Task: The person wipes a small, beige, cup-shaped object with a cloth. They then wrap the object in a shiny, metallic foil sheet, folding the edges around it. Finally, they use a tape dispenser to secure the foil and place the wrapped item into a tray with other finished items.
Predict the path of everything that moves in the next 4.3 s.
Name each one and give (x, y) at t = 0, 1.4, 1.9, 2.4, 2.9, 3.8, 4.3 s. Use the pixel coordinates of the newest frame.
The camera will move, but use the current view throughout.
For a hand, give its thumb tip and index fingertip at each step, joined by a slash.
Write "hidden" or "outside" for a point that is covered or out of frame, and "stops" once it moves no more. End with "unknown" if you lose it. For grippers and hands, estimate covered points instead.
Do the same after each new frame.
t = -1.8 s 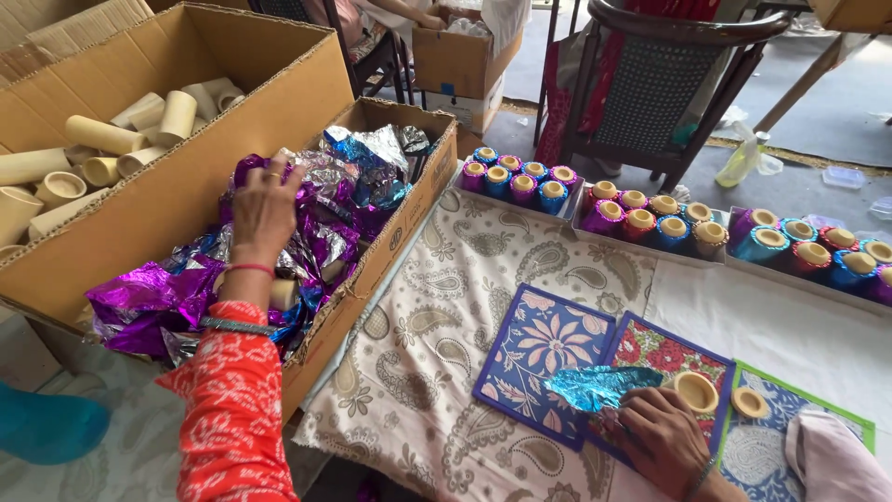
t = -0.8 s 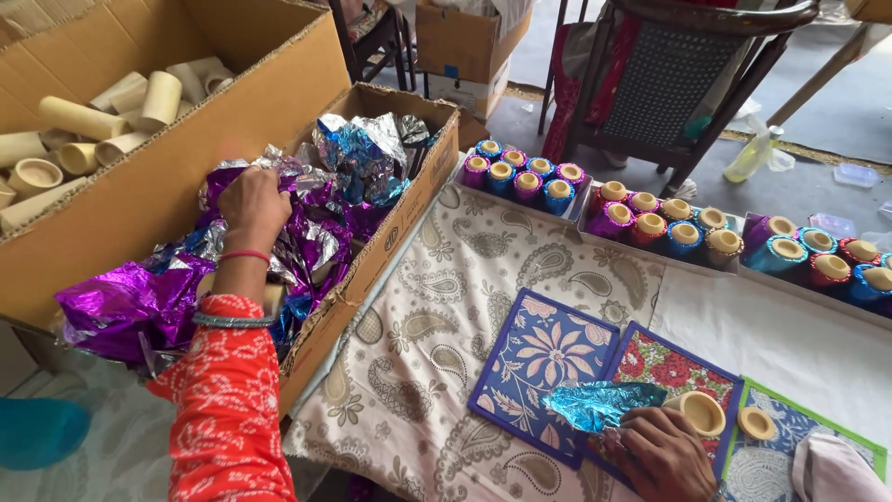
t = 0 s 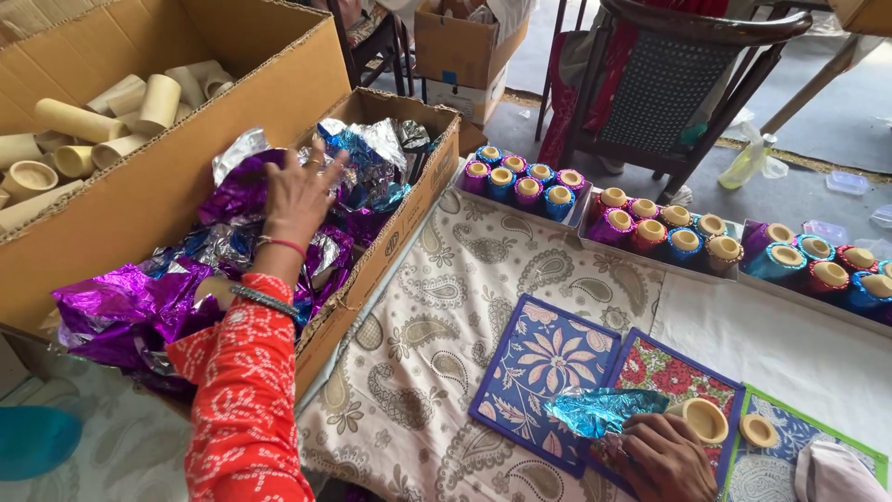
blue and silver foil sheet: (605, 410) (604, 416) (599, 419) (609, 413) (663, 454) (685, 428) (686, 463)
crumpled purple foil sheet: (243, 184) (177, 234) (196, 236) (177, 245) hidden hidden hidden
left hand: (324, 195)/(333, 152) (267, 221)/(259, 222) (271, 226)/(265, 217) (288, 197)/(279, 192) (659, 459)/(661, 391) (634, 407)/(632, 417) (700, 439)/(692, 429)
right hand: (616, 452)/(620, 440) (614, 458)/(612, 442) (612, 460)/(618, 450) (622, 460)/(629, 451) (684, 466)/(682, 462) (763, 450)/(752, 446) (732, 456)/(731, 433)

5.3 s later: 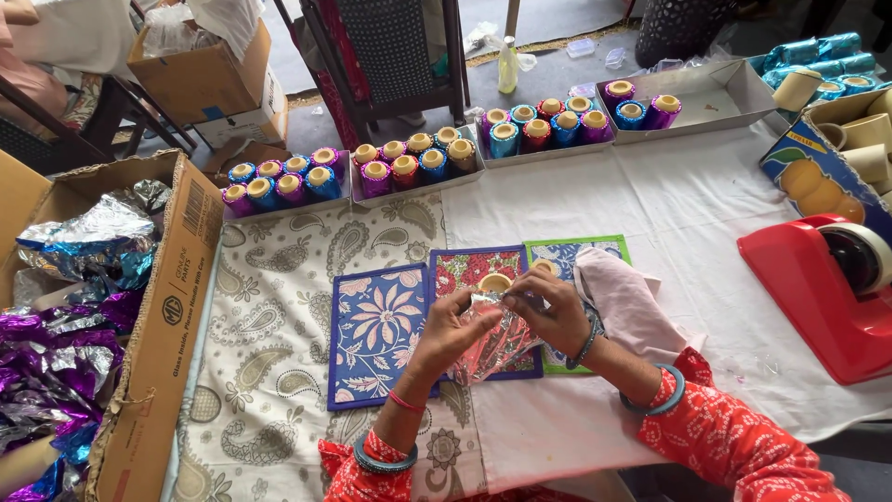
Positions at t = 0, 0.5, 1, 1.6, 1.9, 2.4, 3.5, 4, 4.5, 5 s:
blue and silver foil sheet: (492, 335) (505, 349) (493, 311) (492, 303) (491, 332) (473, 303) (478, 318) (474, 338) (472, 337) (468, 345)
beige cup-shaped tube: (493, 286) (493, 286) (493, 286) (493, 286) (493, 286) hidden (535, 262) (475, 293) (467, 288) (460, 303)
left hand: (493, 309)/(487, 311) (505, 323)/(507, 315) (479, 298)/(485, 296) (441, 274)/(446, 296) (491, 305)/(484, 312) (430, 275)/(439, 283) (450, 283)/(450, 279) (442, 280)/(440, 281) (441, 276)/(446, 281) (466, 294)/(450, 271)
right hand: (506, 303)/(510, 295) (513, 298)/(514, 303) (526, 284)/(517, 278) (535, 282)/(530, 277) (514, 302)/(506, 298) (499, 323)/(505, 328) (515, 283)/(535, 237) (475, 316)/(472, 268) (465, 314)/(459, 270) (467, 319)/(456, 276)

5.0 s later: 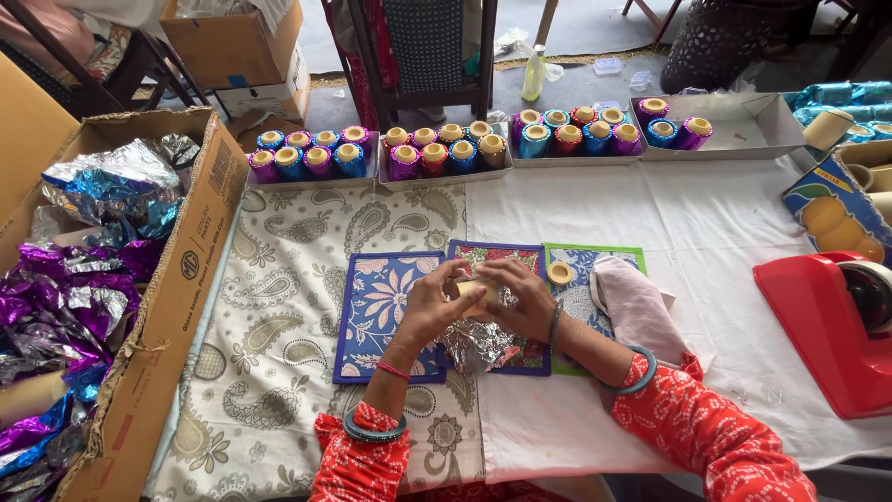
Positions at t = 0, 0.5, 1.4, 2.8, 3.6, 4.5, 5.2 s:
blue and silver foil sheet: (478, 339) (480, 338) (499, 315) (500, 300) (496, 293) stops
beige cup-shaped tube: (474, 297) (476, 299) (485, 287) stops
left hand: (482, 288)/(467, 264) (483, 312)/(477, 256) (481, 302)/(482, 265) (480, 297)/(483, 274) (480, 298)/(483, 278) (472, 267)/(465, 256) (484, 296)/(479, 268)
right hand: (480, 313)/(475, 269) (495, 285)/(486, 264) (504, 269)/(501, 263) (528, 291)/(511, 250) (526, 264)/(522, 255) (498, 292)/(492, 273) (498, 291)/(499, 263)

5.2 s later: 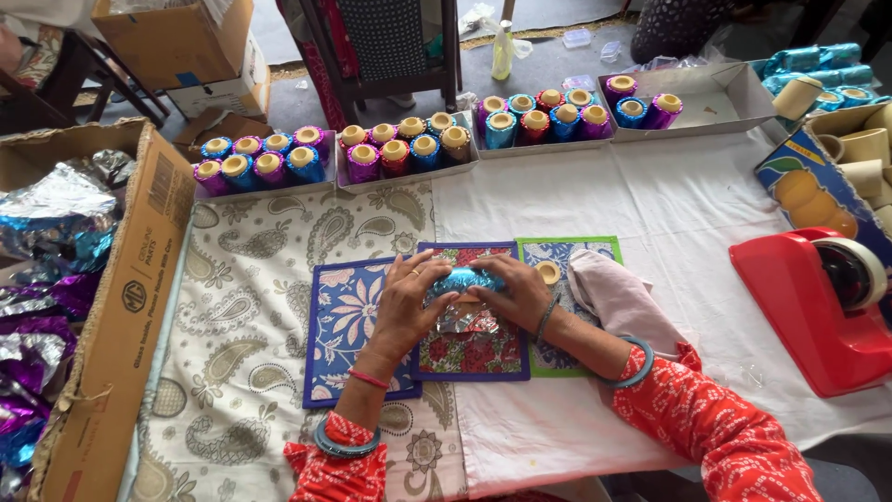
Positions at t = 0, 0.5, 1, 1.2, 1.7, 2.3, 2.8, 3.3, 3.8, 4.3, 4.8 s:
left hand: (457, 298)/(450, 269) (458, 298)/(450, 273) (468, 303)/(455, 265) (460, 302)/(457, 269) (458, 304)/(459, 274) (462, 303)/(462, 278) (460, 298)/(462, 283) (458, 301)/(461, 287) (463, 310)/(464, 294) (462, 315)/(466, 305) (459, 321)/(462, 320)
right hand: (472, 292)/(471, 263) (471, 293)/(471, 265) (470, 300)/(471, 276) (472, 301)/(472, 277) (471, 305)/(473, 279) (477, 309)/(470, 284) (476, 309)/(471, 285) (473, 310)/(470, 286) (475, 313)/(471, 290) (473, 323)/(465, 291) (469, 327)/(465, 296)

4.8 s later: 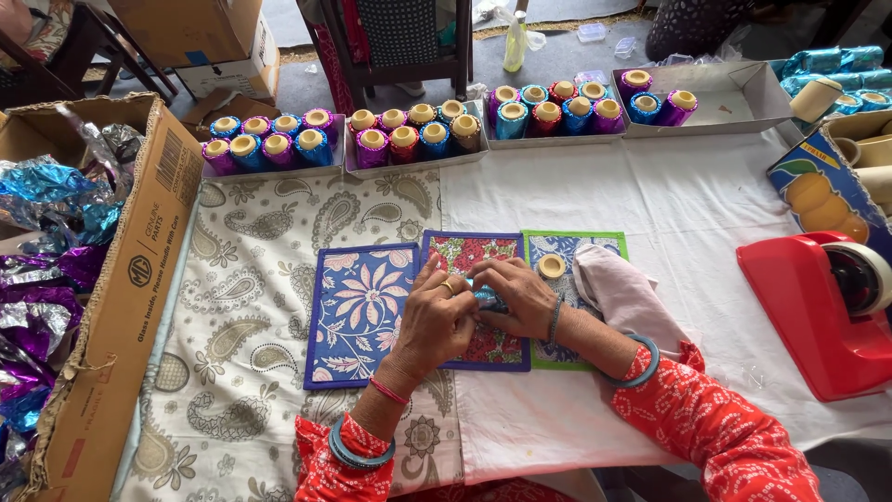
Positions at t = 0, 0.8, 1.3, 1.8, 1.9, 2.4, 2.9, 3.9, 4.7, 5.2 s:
blue and silver foil sheet: (486, 296) (490, 268) (489, 282) (482, 284) (480, 283) (484, 276) (488, 276) (487, 270) (477, 274) (479, 274)
left hand: (467, 310)/(471, 309) (438, 274)/(448, 254) (467, 280)/(487, 282) (450, 276)/(494, 272) (450, 278)/(497, 271) (446, 282)/(491, 267) (444, 283)/(488, 279) (483, 291)/(479, 277) (487, 290)/(470, 267) (480, 297)/(462, 261)
right hand: (477, 316)/(474, 286) (517, 257)/(508, 241) (508, 265)/(484, 257) (502, 277)/(497, 255) (500, 282)/(497, 255) (490, 289)/(496, 250) (486, 292)/(497, 250) (483, 287)/(492, 246) (496, 269)/(482, 245) (486, 284)/(488, 245)

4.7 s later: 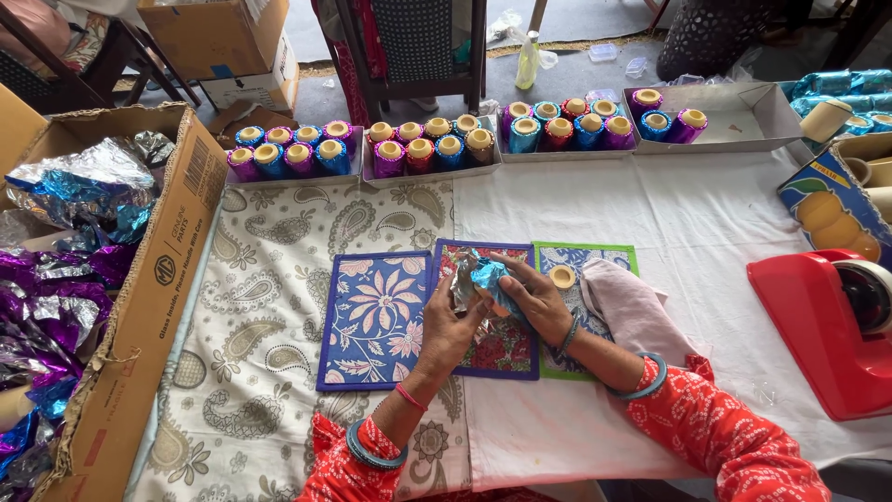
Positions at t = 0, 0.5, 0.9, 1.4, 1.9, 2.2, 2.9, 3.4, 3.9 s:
blue and silver foil sheet: (485, 283) (486, 283) (494, 275) (485, 277) (479, 282) (475, 285) (451, 286) stops
beige cup-shaped tube: (488, 291) (486, 289) (489, 284) (479, 287) (479, 287) (475, 289) (452, 290) stops
left hand: (494, 299)/(478, 277) (487, 306)/(470, 270) (481, 307)/(473, 268) (487, 299)/(469, 263) (496, 303)/(489, 290) (494, 304)/(486, 288) (469, 287)/(458, 285) stops
right hand: (504, 279)/(490, 255) (493, 294)/(495, 255) (494, 290)/(498, 250) (492, 293)/(491, 256) (502, 291)/(485, 260) (504, 292)/(484, 262) (460, 342)/(483, 309) (464, 331)/(481, 306) (484, 313)/(489, 303)

